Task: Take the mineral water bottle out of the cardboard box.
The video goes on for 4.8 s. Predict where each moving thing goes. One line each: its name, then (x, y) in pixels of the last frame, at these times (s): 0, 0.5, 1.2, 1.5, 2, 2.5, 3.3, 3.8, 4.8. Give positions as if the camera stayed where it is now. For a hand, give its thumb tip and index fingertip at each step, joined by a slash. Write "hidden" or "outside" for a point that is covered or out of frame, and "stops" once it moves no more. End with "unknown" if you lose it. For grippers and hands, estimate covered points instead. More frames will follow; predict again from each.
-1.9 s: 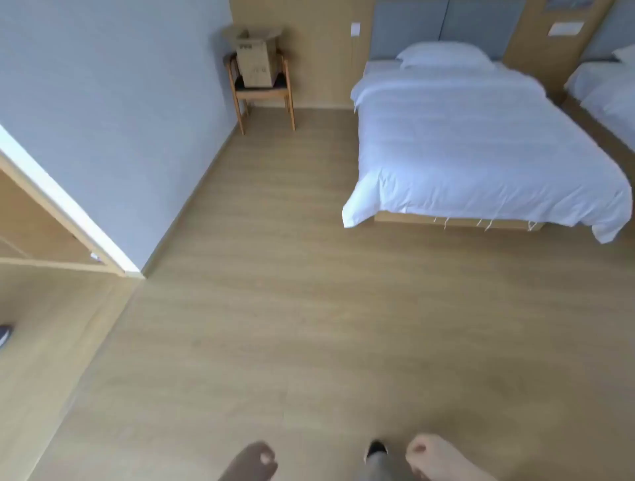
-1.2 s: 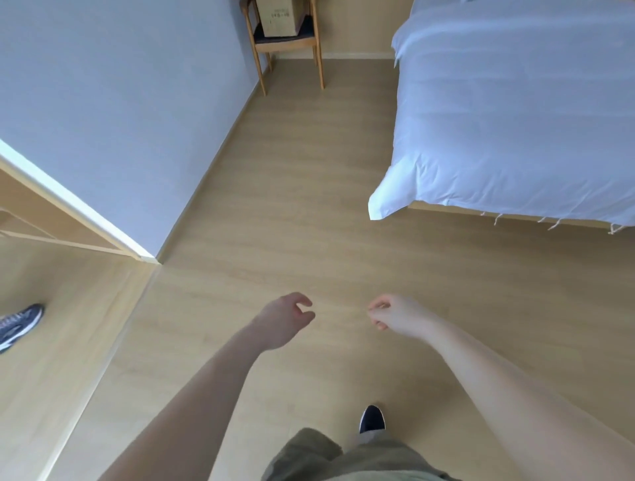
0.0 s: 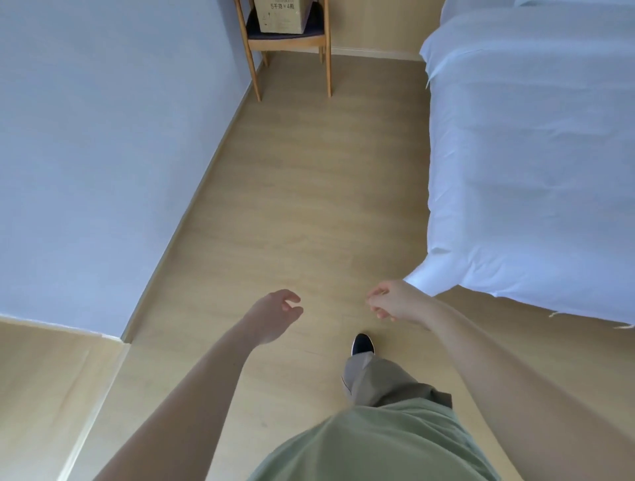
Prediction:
left hand: (300, 307)/(299, 302) (288, 192)/(289, 193) (250, 98)/(253, 102) (256, 67)/(258, 73) (259, 12)/(261, 19) outside outside outside outside
right hand: (369, 300)/(368, 302) (345, 180)/(346, 186) (290, 92)/(291, 97) (288, 55)/(289, 60) (292, 6)/(294, 12) outside outside outside outside

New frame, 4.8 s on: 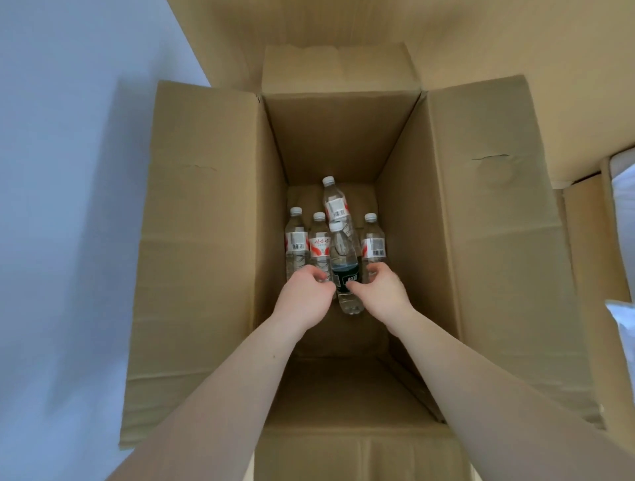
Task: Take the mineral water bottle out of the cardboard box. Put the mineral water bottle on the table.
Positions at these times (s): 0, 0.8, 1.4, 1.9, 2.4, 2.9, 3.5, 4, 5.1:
clear water bottle with green label: (344, 270) (345, 267) (351, 265) (360, 277) (376, 309) (503, 422) outside outside outside
left hand: (329, 279)/(326, 267) (311, 256)/(312, 251) (314, 262)/(320, 259) (317, 277)/(323, 269) (310, 303)/(321, 292) (368, 367)/(383, 357) outside outside outside
right hand: (346, 281)/(365, 264) (327, 267)/(356, 253) (332, 265)/(357, 250) (336, 276)/(363, 251) (339, 305)/(380, 265) (450, 410)/(502, 348) outside outside outside

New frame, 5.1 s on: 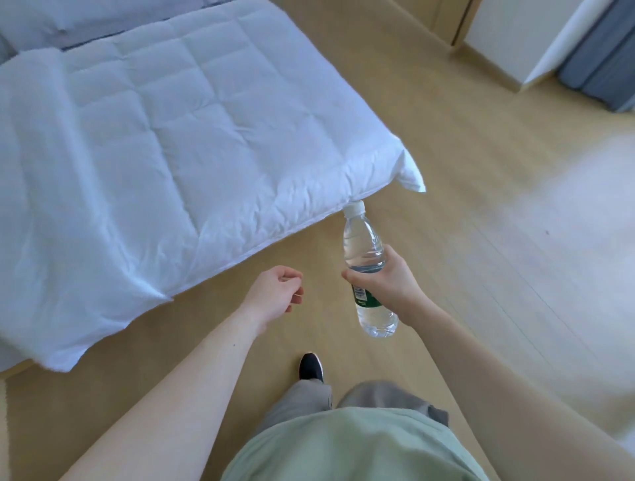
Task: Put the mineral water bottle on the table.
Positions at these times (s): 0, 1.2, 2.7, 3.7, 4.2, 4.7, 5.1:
clear water bottle with green label: (368, 272) (515, 117) outside outside outside outside outside
left hand: (294, 280)/(302, 278) (449, 119)/(448, 126) outside/(461, 0) outside outside outside outside
right hand: (344, 274)/(358, 256) (499, 110)/(509, 110) outside outside outside outside outside

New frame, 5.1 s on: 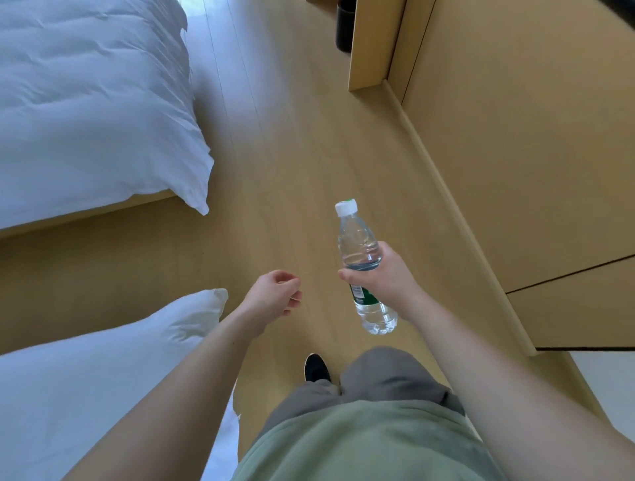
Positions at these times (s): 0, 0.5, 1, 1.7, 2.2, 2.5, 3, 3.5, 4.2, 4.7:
clear water bottle with green label: (364, 270) (354, 164) (358, 88) (316, 8) outside outside outside outside outside outside
left hand: (296, 281)/(300, 282) (296, 184)/(298, 188) (306, 106)/(308, 113) (274, 18)/(277, 24) outside outside outside outside outside outside
right hand: (339, 274)/(355, 254) (334, 165)/(346, 155) (340, 89)/(350, 83) (301, 6)/(311, 5) outside outside outside outside outside outside

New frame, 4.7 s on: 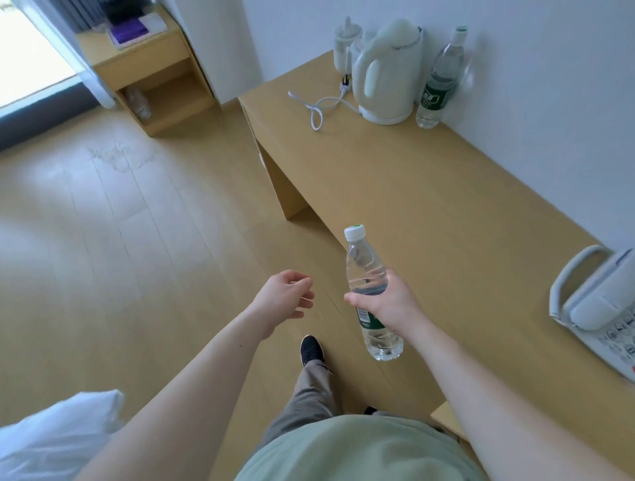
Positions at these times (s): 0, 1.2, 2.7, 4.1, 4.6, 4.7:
clear water bottle with green label: (371, 295) (383, 156) (388, 92) (380, 111) stops
left hand: (308, 279)/(311, 281) (359, 108)/(359, 121) (402, 84)/(409, 75) (379, 110)/(385, 97) (358, 141)/(357, 147) (360, 148)/(360, 153)
right hand: (345, 298)/(361, 277) (363, 152)/(384, 143) (372, 137)/(408, 131) (371, 140)/(402, 137) (381, 154)/(391, 161) (381, 160)/(392, 167)

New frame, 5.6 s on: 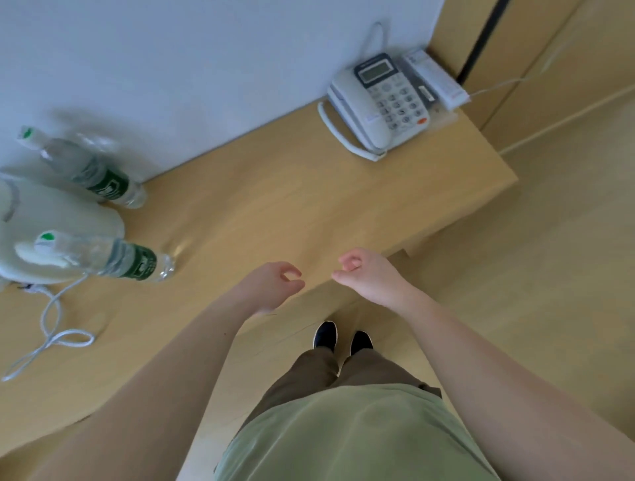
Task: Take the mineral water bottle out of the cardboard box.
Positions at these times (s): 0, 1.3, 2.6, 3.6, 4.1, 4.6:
left hand: (304, 277)/(302, 274) (583, 295)/(569, 286) outside outside outside outside
right hand: (332, 269)/(337, 259) (622, 317)/(621, 312) outside outside outside outside

